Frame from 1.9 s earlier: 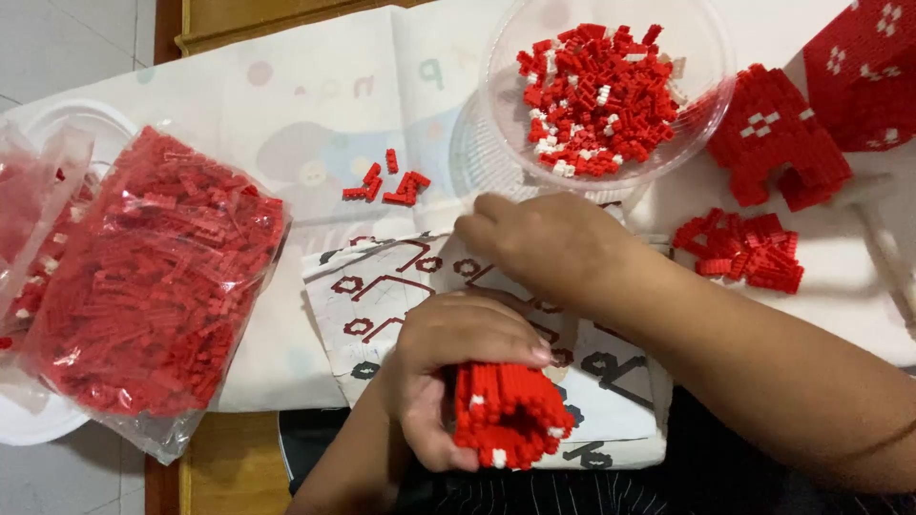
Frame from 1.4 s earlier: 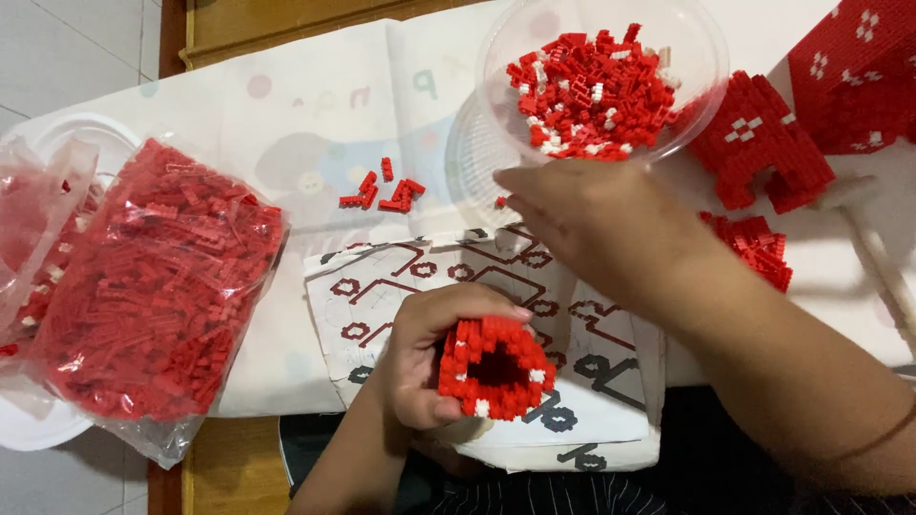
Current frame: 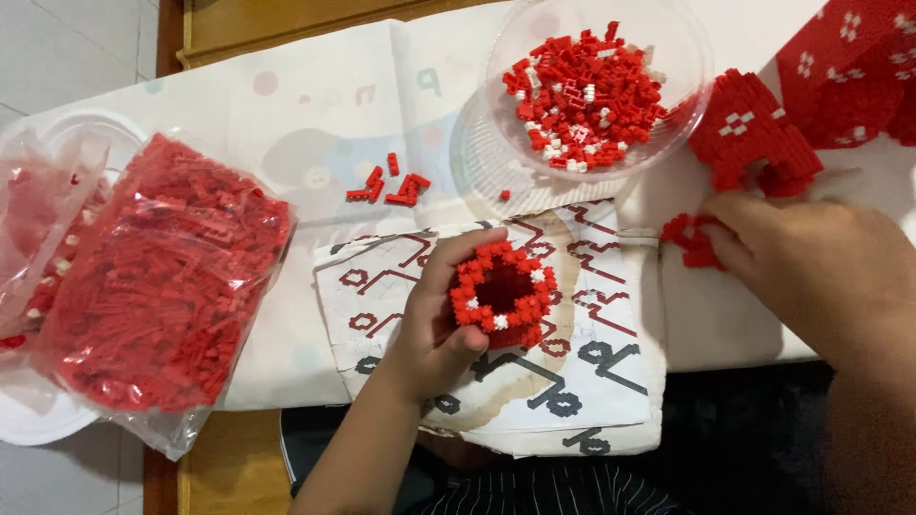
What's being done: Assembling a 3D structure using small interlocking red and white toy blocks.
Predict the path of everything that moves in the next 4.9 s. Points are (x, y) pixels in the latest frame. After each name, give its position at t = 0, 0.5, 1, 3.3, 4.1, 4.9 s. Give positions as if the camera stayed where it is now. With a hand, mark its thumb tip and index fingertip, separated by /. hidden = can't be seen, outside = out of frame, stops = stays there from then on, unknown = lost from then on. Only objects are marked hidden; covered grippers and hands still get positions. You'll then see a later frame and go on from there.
hollow red and white block structure: (502, 295) (489, 280) (482, 281) (475, 273) (481, 274) (472, 275)
small red and white block piece: hidden (580, 213) (530, 237) hidden hidden hidden
left hand: (477, 341)/(498, 237) (467, 323)/(480, 224) (466, 320)/(471, 227) (467, 326)/(462, 226) (474, 329)/(466, 226) (475, 333)/(462, 227)
right hand: (714, 233)/(731, 224) (732, 196)/(722, 171) (534, 266)/(506, 224) (514, 290)/(499, 267) (503, 278)/(499, 269) (516, 278)/(506, 276)

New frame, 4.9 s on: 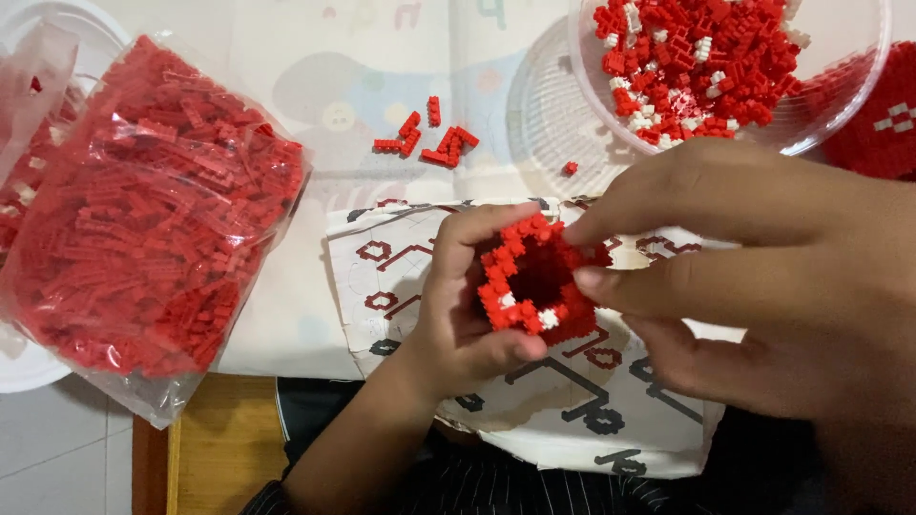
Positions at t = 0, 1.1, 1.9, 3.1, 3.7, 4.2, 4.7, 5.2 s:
hollow red and white block structure: (540, 282) (548, 284) (545, 286) (545, 289) (553, 296) stops
left hand: (540, 362)/(529, 215) (543, 356)/(532, 215) (540, 351)/(522, 217) (557, 379)/(526, 216) (569, 372)/(539, 223) (581, 369)/(549, 224) (577, 372)/(548, 230) (575, 375)/(548, 228)
right hand: (614, 307)/(601, 302) (681, 251)/(603, 277) (676, 249)/(608, 264) unknown

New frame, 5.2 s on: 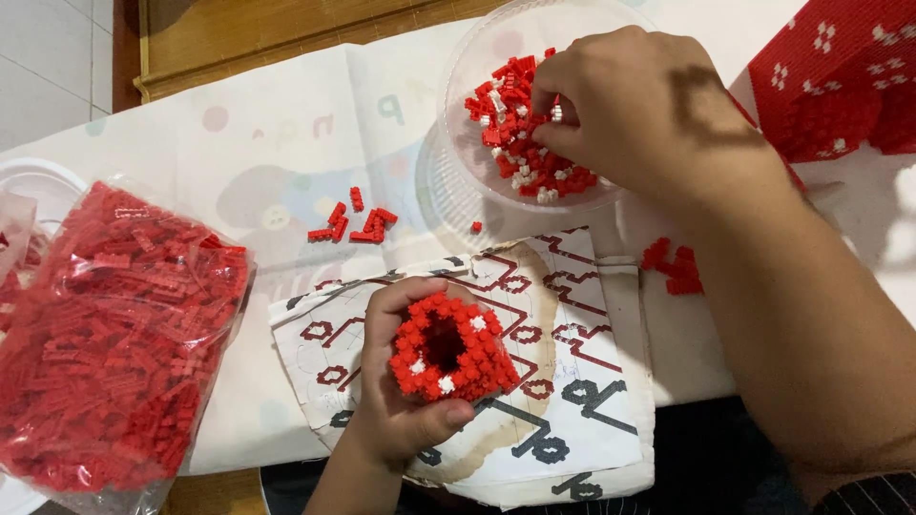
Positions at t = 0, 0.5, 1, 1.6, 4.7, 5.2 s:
small red brick: hidden hidden (515, 150) (463, 321) hidden hidden
left hand: (467, 413)/(439, 289) (466, 412)/(440, 289) (466, 416)/(442, 288) (465, 410)/(438, 283) (480, 420)/(433, 280) (487, 425)/(440, 279)
right hand: (551, 129)/(564, 131) (531, 151)/(543, 161) (536, 155)/(521, 146) (479, 321)/(455, 311) unknown

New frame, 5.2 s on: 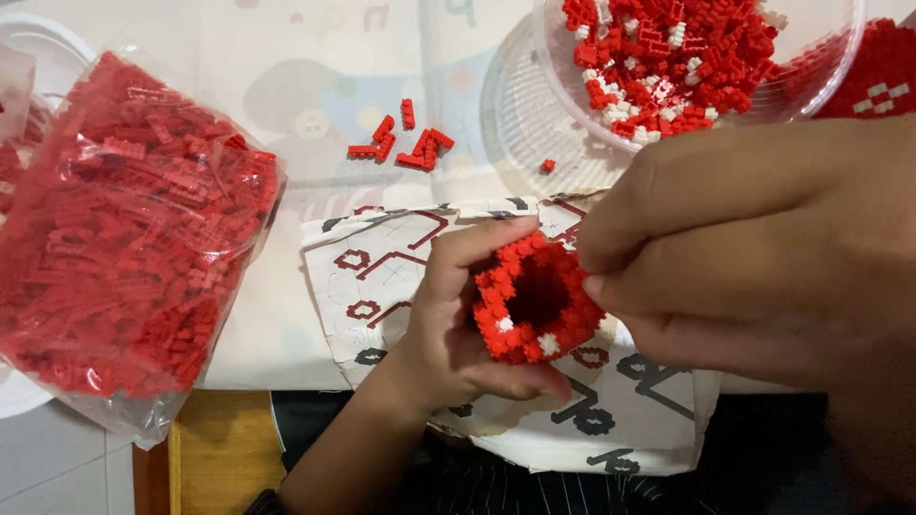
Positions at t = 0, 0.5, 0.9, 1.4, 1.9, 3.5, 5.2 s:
hollow red and white block structure: (535, 299) (527, 315) (527, 321) (528, 326) (525, 324) (525, 311) (544, 307)
left hand: (554, 399)/(517, 223) (555, 399)/(501, 247) (556, 403)/(504, 245) (553, 405)/(512, 258) (553, 401)/(508, 257) (505, 371)/(500, 241) (472, 328)/(517, 267)

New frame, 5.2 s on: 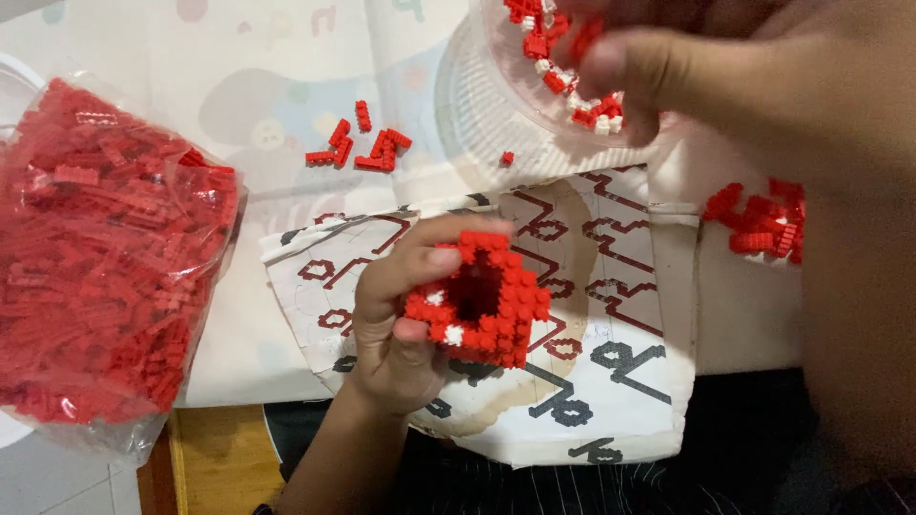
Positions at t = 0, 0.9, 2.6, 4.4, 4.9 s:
hollow red and white block structure: (479, 300) (491, 315) (490, 321) (490, 330) (489, 331)
small red brick: (585, 40) (528, 328) hidden hidden hidden
left hand: (406, 328)/(450, 262) (482, 373)/(465, 295) (481, 386)/(465, 300) (480, 394)/(471, 315) (480, 393)/(471, 313)
right hand: (572, 79)/(564, 32) (537, 353)/(571, 339) unknown

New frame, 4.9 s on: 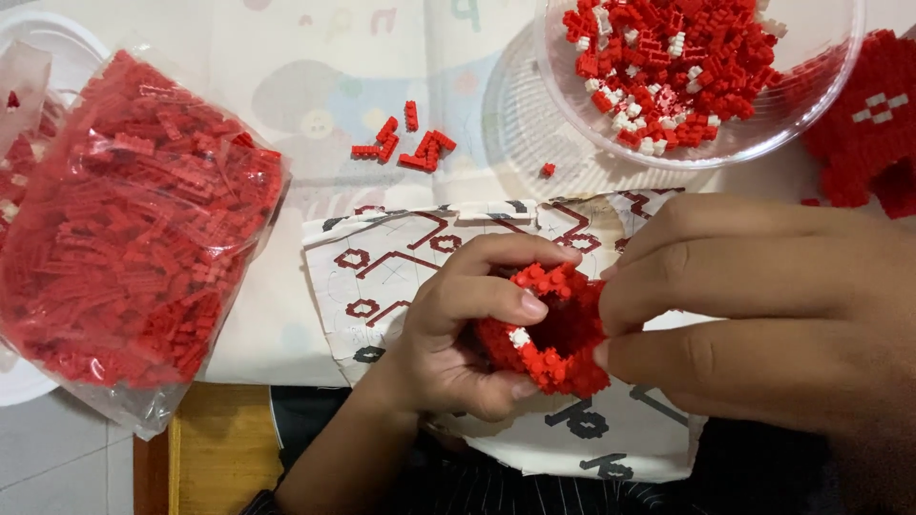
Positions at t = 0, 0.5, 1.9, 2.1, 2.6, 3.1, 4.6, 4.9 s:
hollow red and white block structure: (547, 329) (525, 301) (539, 317) (537, 325) (542, 358) (547, 358) (512, 319) (511, 318)
left hand: (533, 388)/(531, 310) (550, 375)/(495, 314) (571, 406)/(524, 253) (570, 409)/(522, 264) (570, 433)/(521, 295) (567, 434)/(521, 304) (473, 374)/(473, 288) (469, 381)/(467, 282)

